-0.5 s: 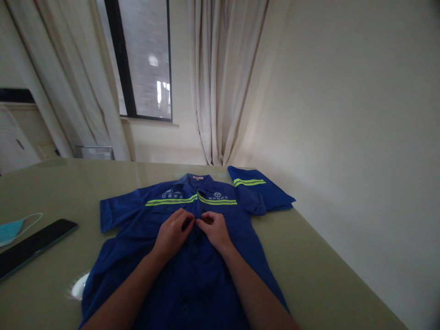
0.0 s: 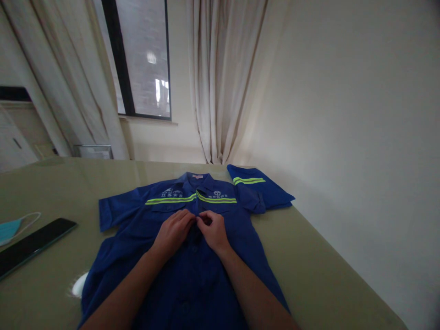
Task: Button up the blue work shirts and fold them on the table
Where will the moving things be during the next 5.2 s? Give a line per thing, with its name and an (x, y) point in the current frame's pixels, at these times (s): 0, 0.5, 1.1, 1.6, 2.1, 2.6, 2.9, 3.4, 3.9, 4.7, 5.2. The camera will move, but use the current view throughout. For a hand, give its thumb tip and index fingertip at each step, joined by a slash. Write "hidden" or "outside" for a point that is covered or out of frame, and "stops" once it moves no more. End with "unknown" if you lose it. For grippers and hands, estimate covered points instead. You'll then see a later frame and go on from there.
blue short-sleeved work shirt with reflective stripes: (192, 248) (191, 248) (191, 249) (192, 252) (188, 258) (189, 250) stops
left hand: (193, 220)/(196, 223) (190, 219)/(192, 217) (194, 217)/(192, 213) (192, 223)/(198, 220) (188, 237)/(194, 224) (186, 208)/(191, 207) (188, 210)/(192, 209) (192, 207)/(195, 208) (191, 205)/(194, 206) stops
right hand: (198, 218)/(196, 219) (198, 218)/(192, 217) (197, 218)/(195, 218) (197, 219)/(196, 220) (189, 211)/(199, 208) (192, 213)/(196, 208) (191, 215)/(196, 209) (195, 208)/(194, 209) (197, 207)/(193, 206) (194, 209)/(194, 207) (194, 210)/(193, 208)

